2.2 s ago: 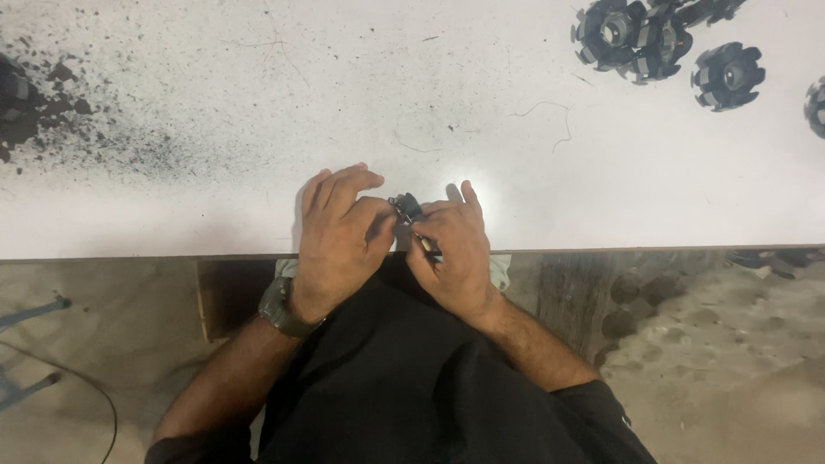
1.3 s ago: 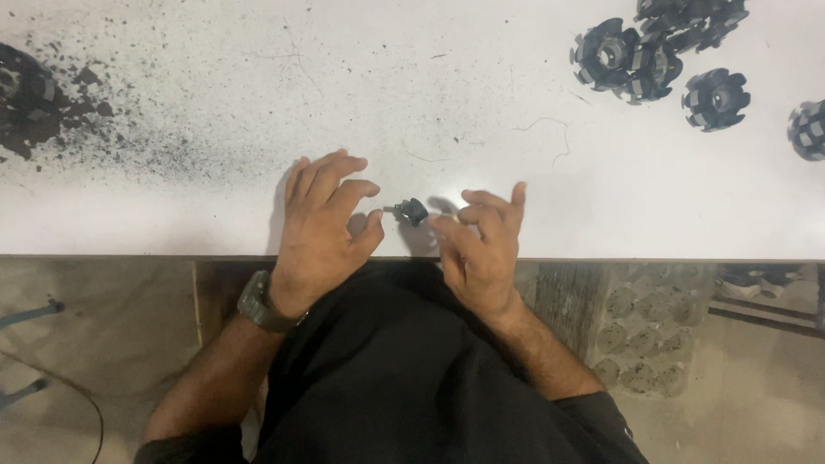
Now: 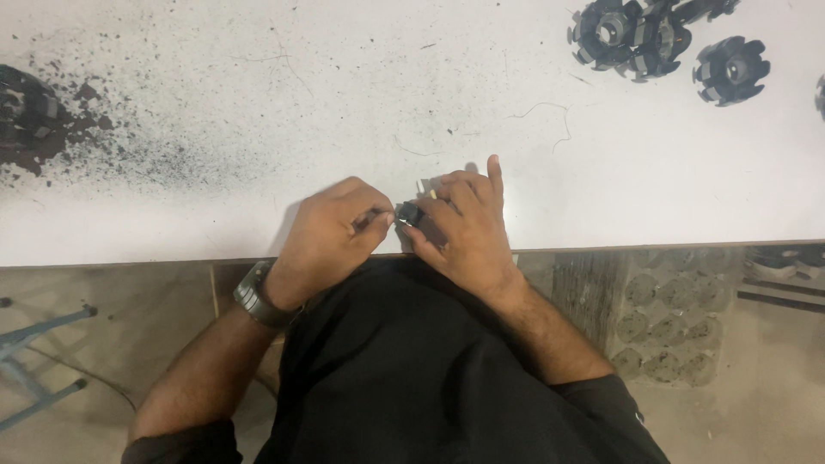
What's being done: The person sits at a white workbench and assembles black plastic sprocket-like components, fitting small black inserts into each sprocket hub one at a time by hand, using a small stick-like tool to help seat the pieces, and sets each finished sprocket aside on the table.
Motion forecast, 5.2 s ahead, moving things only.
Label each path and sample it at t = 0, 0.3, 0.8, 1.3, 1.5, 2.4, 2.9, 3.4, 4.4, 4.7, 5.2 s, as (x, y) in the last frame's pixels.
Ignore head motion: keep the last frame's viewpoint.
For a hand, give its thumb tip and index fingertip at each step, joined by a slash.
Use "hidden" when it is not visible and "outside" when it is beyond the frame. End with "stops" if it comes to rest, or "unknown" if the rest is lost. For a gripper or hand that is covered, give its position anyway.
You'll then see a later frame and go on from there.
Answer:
small black plastic insert: (409, 214) (409, 210) (414, 212) (468, 150) (561, 31) hidden hidden hidden hidden hidden hidden
small blade tool with pale taped handle: (428, 193) (437, 211) (427, 245) (501, 139) (535, 92) (495, 130) (472, 181) (454, 221) (441, 249) stops
black sprocket with metal hub: (22, 110) (22, 110) (22, 110) (22, 110) (22, 110) outside (306, 150) (406, 199) (408, 214) stops
left hand: (391, 217)/(391, 211) (392, 222)/(388, 217) (398, 225)/(393, 220) (414, 211)/(418, 193) (390, 229)/(394, 215) (82, 112)/outside (348, 188)/(303, 101) (409, 240)/(417, 205) (402, 230)/(398, 212) (405, 229)/(401, 216) (408, 239)/(406, 226)
right hand: (410, 232)/(418, 204) (421, 232)/(423, 214) (420, 240)/(422, 231) (472, 176)/(471, 160) (539, 93)/(544, 78) (502, 134)/(504, 113) (470, 187)/(474, 183) (451, 225)/(462, 211) (430, 241)/(436, 232) stops

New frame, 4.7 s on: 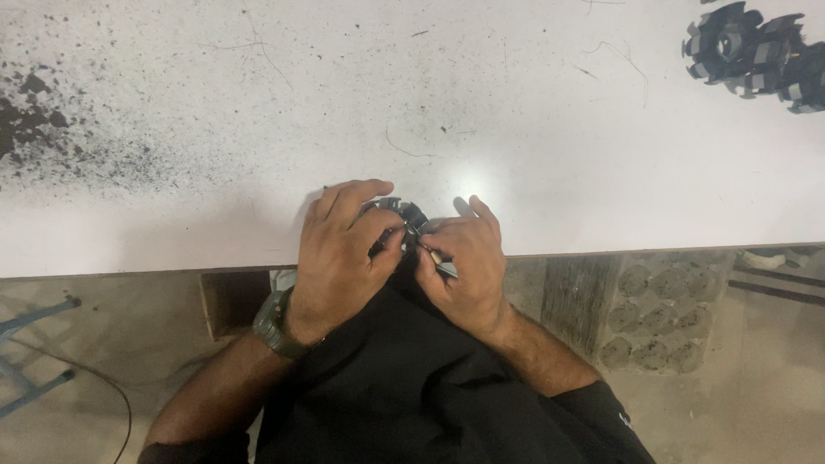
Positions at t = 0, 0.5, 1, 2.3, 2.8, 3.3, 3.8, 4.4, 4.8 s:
small blade tool with pale taped handle: (436, 258) (435, 255) (435, 255) (440, 244) (437, 239) (433, 236) (433, 238) (435, 261) (435, 262)
left hand: (398, 235)/(393, 222) (401, 246)/(398, 233) (400, 245)/(397, 232) (391, 235)/(380, 216) (387, 231)/(382, 211) (376, 231)/(380, 222) (377, 229)/(382, 221) (386, 231)/(384, 218) (379, 237)/(376, 225)
right hand: (423, 246)/(428, 239) (422, 246)/(426, 238) (421, 245)/(425, 237) (430, 235)/(437, 230) (422, 231)/(432, 223) (420, 230)/(429, 221) (418, 231)/(426, 221) (415, 249)/(421, 243) (413, 248)/(418, 240)

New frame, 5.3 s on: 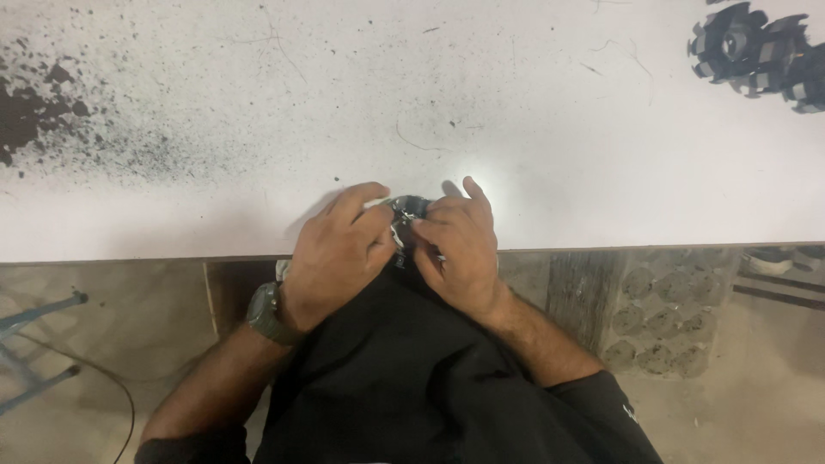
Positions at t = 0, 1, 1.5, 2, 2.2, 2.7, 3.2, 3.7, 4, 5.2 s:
small blade tool with pale taped handle: (436, 255) (492, 204) (508, 175) (471, 174) (381, 204) (517, 170) (462, 194) (451, 220) (451, 212) (443, 233)
black sprocket with metal hub: (404, 227) (441, 249) (131, 211) outside outside outside hidden hidden hidden hidden
black sprocket with metal hub: hidden hidden outside outside outside (377, 199) (387, 196) (413, 217) (402, 218) (414, 207)
left hand: (395, 232)/(385, 204) (423, 264)/(427, 259) (212, 195)/(76, 151) unknown
right hand: (423, 236)/(425, 228) (492, 211)/(508, 203) (508, 185)/(526, 170) (466, 179)/(471, 168) (392, 207)/(394, 191) (517, 178)/(530, 159) (463, 205)/(474, 184) (444, 218)/(453, 210) (443, 214)/(453, 204) (433, 227)/(439, 215)

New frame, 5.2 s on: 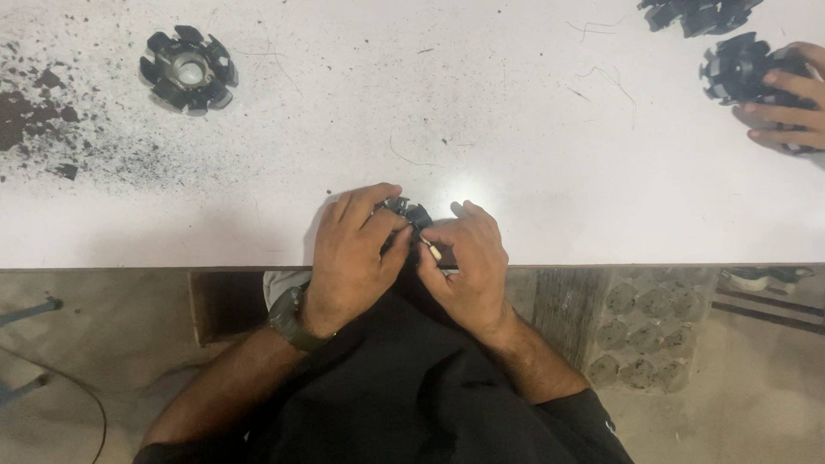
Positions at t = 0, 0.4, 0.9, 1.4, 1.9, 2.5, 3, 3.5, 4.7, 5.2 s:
small blade tool with pale taped handle: (433, 250) (435, 255) (430, 253) (440, 244) (441, 245) (433, 256) (436, 255) (433, 238) (464, 201) (445, 234)
black sprocket with metal hub: (405, 223) (407, 223) (407, 225) (402, 238) (404, 241) (405, 237) (409, 232) (408, 226) (409, 212) (410, 225)
left hand: (406, 233)/(401, 224) (403, 234)/(396, 228) (401, 233)/(397, 223) (393, 225)/(394, 206) (394, 225)/(394, 210) (385, 234)/(383, 223) (391, 232)/(389, 219) (391, 228)/(386, 213) (390, 216)/(383, 209) (394, 227)/(385, 216)
right hand: (423, 244)/(430, 233) (424, 246)/(431, 237) (422, 245)/(424, 238) (428, 236)/(436, 229) (424, 235)/(431, 228) (416, 247)/(422, 238) (420, 241)/(423, 231) (422, 229)/(424, 224) (455, 195)/(470, 188) (438, 231)/(445, 224)

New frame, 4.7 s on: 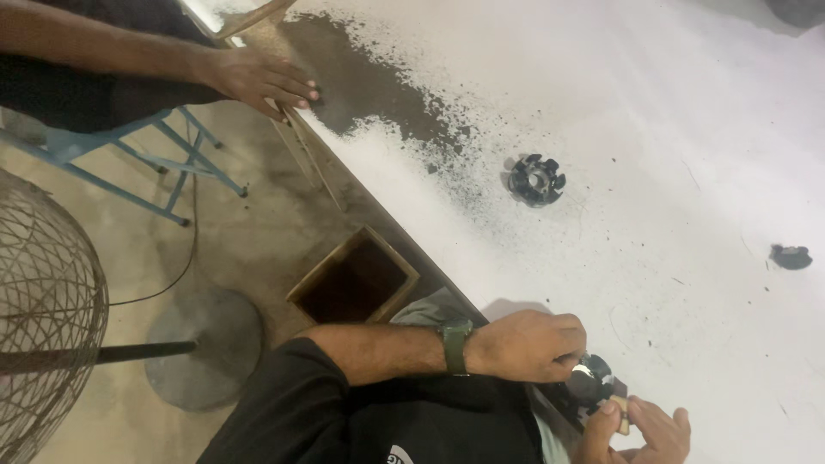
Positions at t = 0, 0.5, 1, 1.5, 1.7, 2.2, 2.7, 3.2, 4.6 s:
small blade tool with pale taped handle: (620, 411) (600, 421) (584, 420) (584, 428) (589, 410) (616, 418) (664, 423) (587, 403) (583, 429)
black sprocket with metal hub: (589, 379) (585, 390) (582, 390) (585, 387) (581, 378) (590, 387) (665, 406) (680, 424) (680, 424)
black sprocket with metal hub: (535, 179) (535, 179) (535, 179) (535, 179) (535, 179) (535, 179) (541, 183) (563, 358) (571, 386)
left hand: (568, 368)/(567, 359) (566, 378)/(567, 364) (564, 379)/(569, 366) (564, 380)/(566, 366) (568, 367)/(566, 357) (527, 288)/(523, 289) (552, 220)/(550, 134) (516, 386)/(560, 300) (562, 389)/(570, 377)
right hand: (615, 400)/(635, 408) (592, 414)/(609, 414) (576, 406)/(593, 409) (580, 406)/(592, 405) (582, 392)/(590, 391) (605, 397)/(617, 400) (661, 420)/(684, 420) (585, 408)/(600, 405) (572, 415)/(592, 414)

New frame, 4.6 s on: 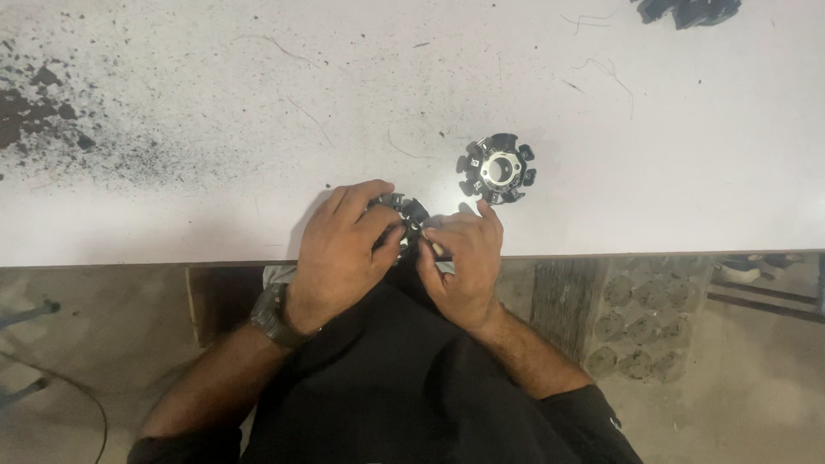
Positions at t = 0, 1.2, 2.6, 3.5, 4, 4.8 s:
small blade tool with pale taped handle: (436, 246) (429, 244) (438, 254) (436, 251) (429, 248) (616, 201)
black sprocket with metal hub: (401, 223) (403, 219) (405, 228) (406, 227) (403, 222) (516, 174)
left hand: (397, 232)/(393, 217) (396, 226)/(390, 220) (398, 214)/(399, 201) (386, 220)/(386, 209) (379, 220)/(379, 207) (517, 219)/(540, 133)
right hand: (424, 241)/(430, 231) (421, 235)/(421, 230) (422, 244)/(430, 237) (417, 237)/(426, 233) (414, 232)/(417, 226) (618, 208)/(641, 202)

